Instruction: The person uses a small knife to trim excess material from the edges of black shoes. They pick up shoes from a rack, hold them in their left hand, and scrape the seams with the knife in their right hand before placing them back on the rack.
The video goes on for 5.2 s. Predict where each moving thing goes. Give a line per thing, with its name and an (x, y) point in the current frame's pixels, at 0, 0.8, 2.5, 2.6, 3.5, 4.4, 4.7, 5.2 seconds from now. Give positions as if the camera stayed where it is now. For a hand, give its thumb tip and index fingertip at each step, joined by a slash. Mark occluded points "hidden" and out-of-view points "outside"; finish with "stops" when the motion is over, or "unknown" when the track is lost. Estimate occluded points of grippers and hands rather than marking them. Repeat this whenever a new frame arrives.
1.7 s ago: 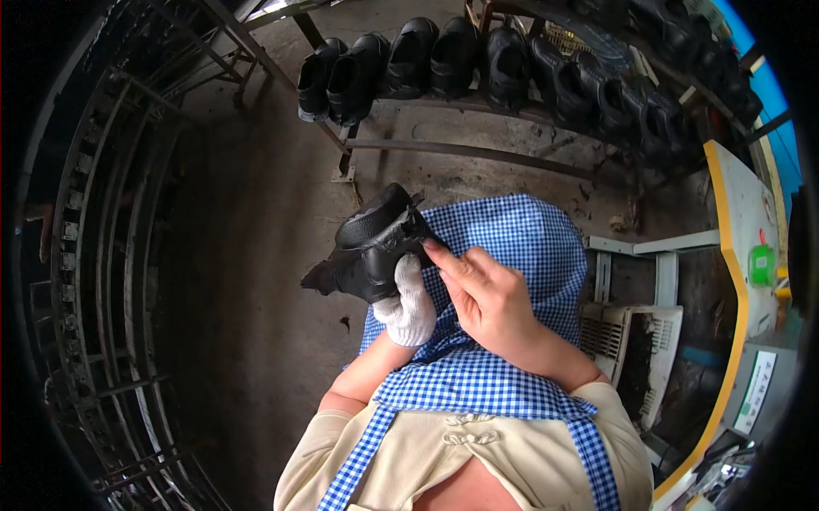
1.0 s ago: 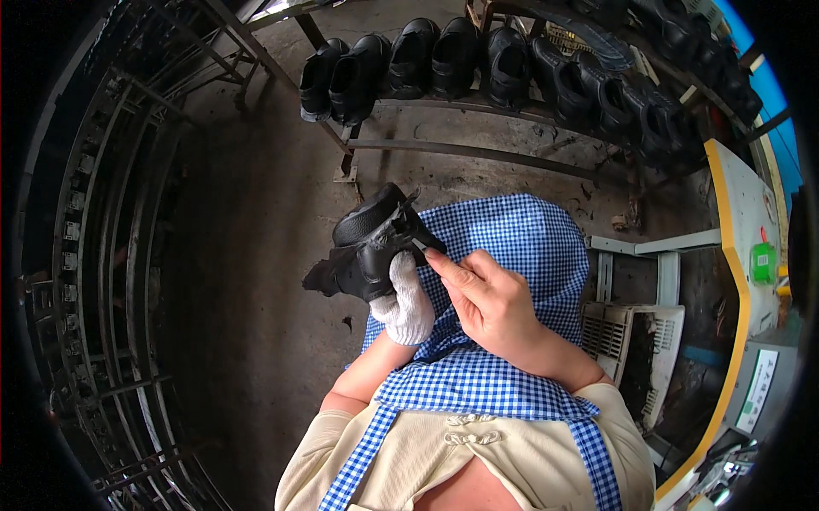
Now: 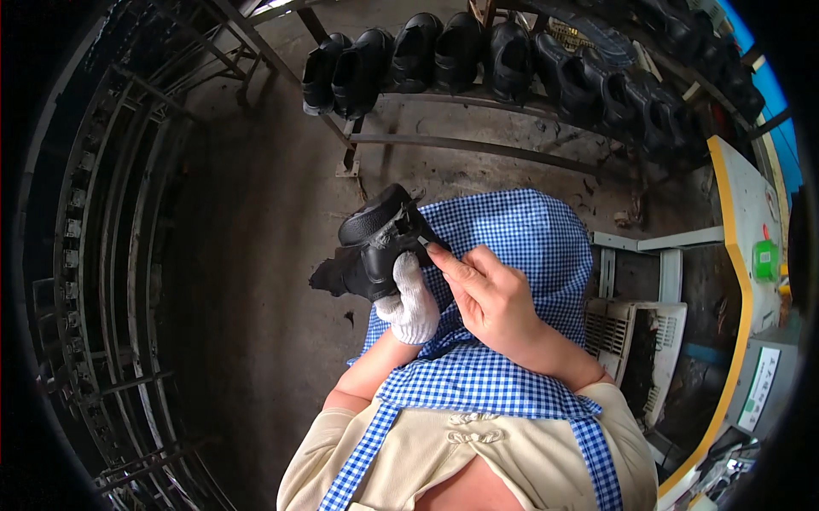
small trimming knife: (424, 243) (421, 196) hidden hidden (464, 303) (508, 290) (484, 324) (477, 315)
single black shoe: (375, 249) (390, 256) (395, 230) (416, 206) (407, 319) (436, 329) (439, 331) (432, 335)
left hand: (406, 255)/(400, 234) (429, 260)/(417, 233) (480, 323)/(469, 305) (430, 296)/(427, 256) (449, 303)/(446, 239) (465, 324)/(473, 276) stops
right hand: (449, 275)/(432, 245) (442, 232)/(431, 202) (486, 267)/(456, 266) (501, 267)/(463, 268) (491, 274)/(482, 267) (504, 295)/(504, 289) (503, 306)/(505, 303) (501, 303)/(500, 297)

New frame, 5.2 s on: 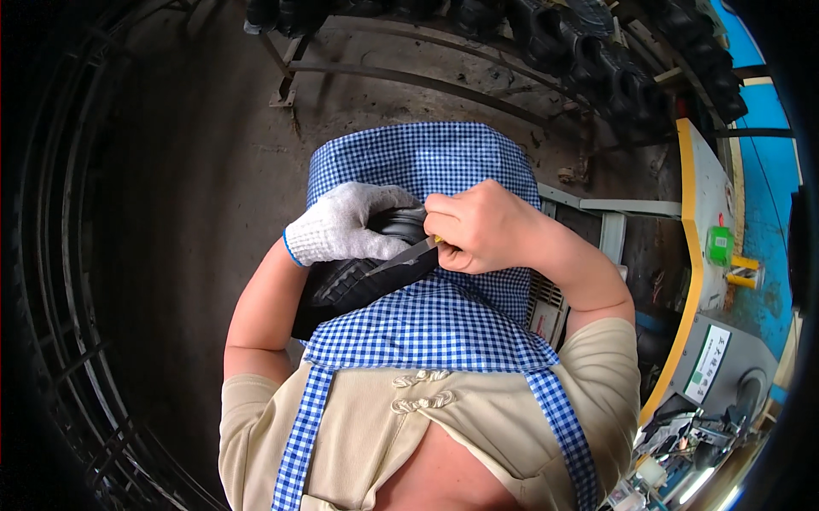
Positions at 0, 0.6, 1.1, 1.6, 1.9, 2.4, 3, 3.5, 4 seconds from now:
small trimming knife: (420, 249) hidden hidden hidden outside outside (407, 101) (402, 111) (405, 91)
single black shoe: (369, 271) (357, 232) (297, 89) hidden hidden hidden hidden hidden hidden
pair of black shoes: (287, 14) (287, 14) (287, 14) (287, 14) (287, 14) (287, 14) (287, 14) outside outside
left hand: (407, 263)/(410, 210) (365, 207)/(367, 159) (202, 92)/(208, 71) (280, 184)/(284, 170) (291, 180)/(297, 168) (304, 175)/(309, 165) (279, 25)/(277, 4) (308, 24)/(307, 9) (281, 2)/(274, 15)
right hand: (447, 237)/(447, 230) (444, 228)/(449, 220) (384, 156)/(341, 162) unknown

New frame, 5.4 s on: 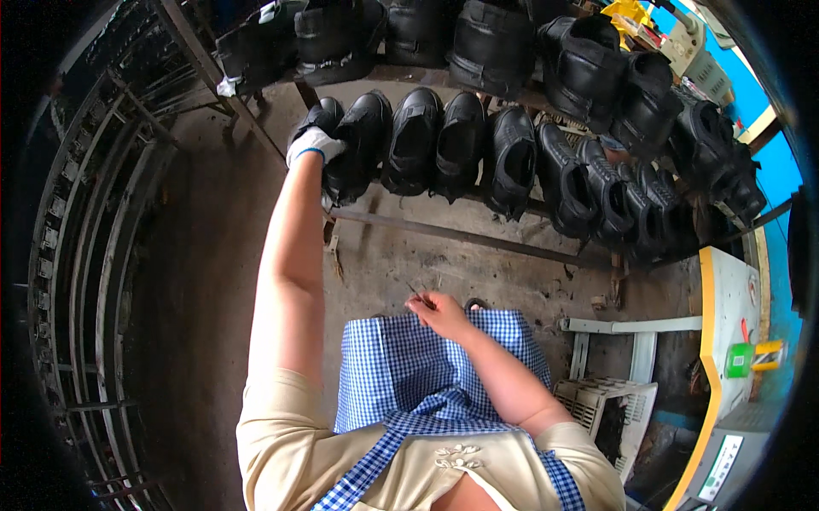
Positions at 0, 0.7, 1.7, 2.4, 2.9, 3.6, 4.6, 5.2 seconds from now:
small trimming knife: (420, 298) (421, 311) (433, 410) (459, 405) (495, 367) (417, 364) (446, 365) (455, 407)
pair of black shoes: (342, 141) (346, 352) (384, 399) (390, 402) (390, 402) (390, 405) (364, 354) (428, 383)
left hand: (344, 138)/(331, 116) (319, 374)/(309, 342) (328, 399)/(346, 385) (335, 402)/(348, 387) (327, 405)/(345, 392) (338, 405)/(356, 393) (381, 401)/(382, 393) (452, 417)/(458, 407)
right hand: (410, 303)/(409, 305) (408, 364)/(404, 323) (451, 408)/(448, 406) (463, 413)/(463, 409) (472, 381)/(475, 374) (432, 362)/(430, 356) (425, 368)/(411, 358) (483, 393)/(471, 392)

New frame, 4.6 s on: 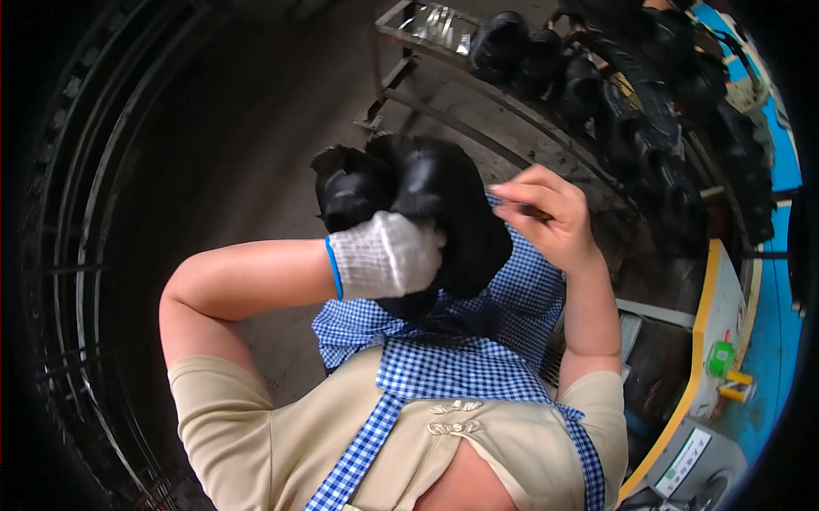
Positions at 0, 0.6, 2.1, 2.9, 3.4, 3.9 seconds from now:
small trimming knife: (527, 211) (521, 264) (486, 285) (493, 240) (489, 275) (472, 244)
pair of black shoes: (412, 204) (470, 256) (472, 270) (476, 274) (472, 274) (466, 282)
left hand: (411, 266)/(413, 258) (479, 304)/(487, 294) (483, 325)/(504, 311) (470, 324)/(482, 309) (473, 324)/(487, 309) (480, 325)/(498, 311)
right hand: (500, 213)/(496, 191) (553, 254)/(541, 251) (504, 248)/(507, 243) (508, 239)/(510, 232) (514, 258)/(493, 242) (482, 255)/(485, 244)

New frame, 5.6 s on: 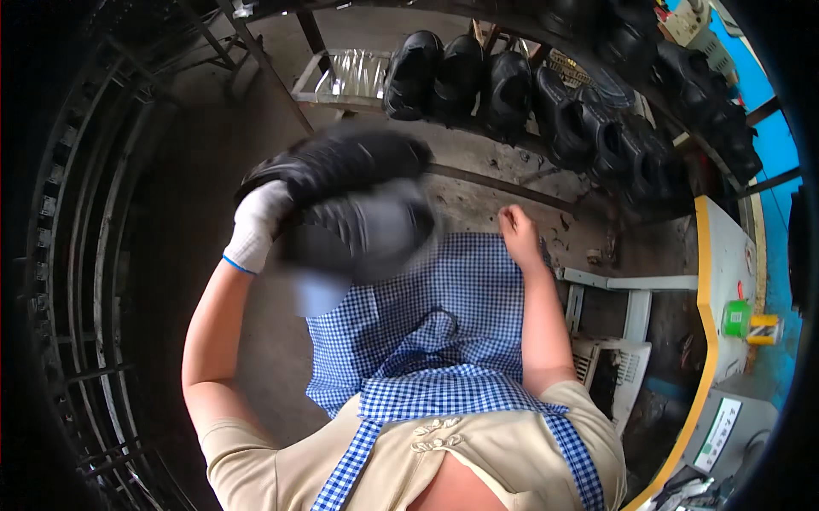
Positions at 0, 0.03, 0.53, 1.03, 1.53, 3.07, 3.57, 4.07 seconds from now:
small trimming knife: hidden hidden (489, 233) (488, 237) (486, 236) (522, 136) (554, 205) (455, 329)
pair of black shoes: (346, 202) (336, 183) (335, 71) stops
pair of black shoes: (435, 77) (435, 77) (435, 77) (435, 77) (435, 77) (424, 89) (400, 219) (347, 305)
left hand: (300, 192)/(312, 191) (285, 164)/(300, 163) (315, 61)/(309, 63) (378, 68)/(367, 66) (389, 138)/(389, 127) (408, 98)/(394, 97) (325, 224)/(332, 202) (278, 312)/(293, 295)
right hand: (505, 214)/(505, 216) (500, 217)/(502, 218) (477, 231)/(479, 228) (474, 235)/(477, 231) (473, 236)/(474, 235) (506, 149)/(533, 128) (503, 226)/(508, 187) (469, 310)/(454, 304)

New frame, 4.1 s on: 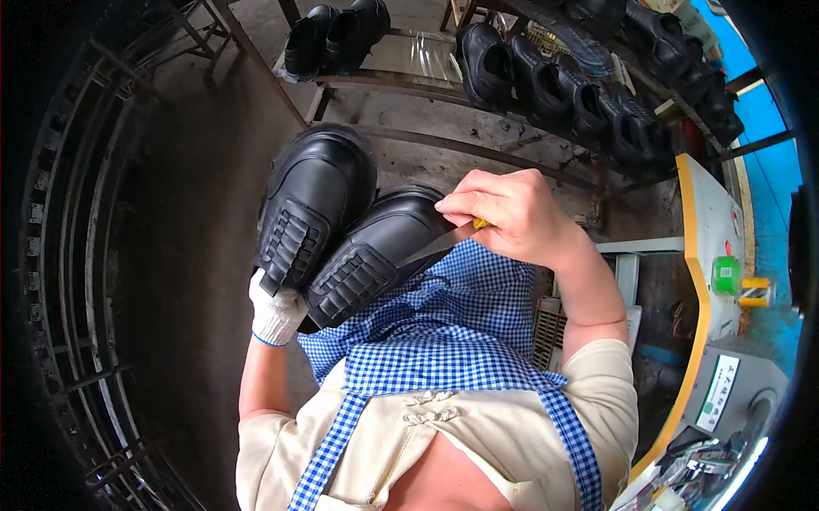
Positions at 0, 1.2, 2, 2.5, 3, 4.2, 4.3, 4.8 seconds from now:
small trimming knife: (450, 238) (453, 210) (490, 225) (524, 169) (430, 211) (423, 259) (425, 246) (458, 199)
pair of black shoes: (346, 236) (390, 251) (404, 264) (390, 233) (430, 249) (461, 270) stops
left hand: (278, 250)/(293, 233) (331, 261)/(342, 233) (343, 277)/(361, 251) (358, 269)/(360, 260) (439, 286)/(450, 271) (453, 304)/(474, 289) (456, 302)/(474, 288) (462, 316)/(479, 301)
right hand: (463, 222)/(448, 209) (459, 199)/(443, 180) (486, 230)/(493, 216) (512, 177)/(519, 175) (458, 205)/(428, 199) (445, 243)/(439, 227) (445, 240)/(441, 224) (466, 206)/(464, 192)

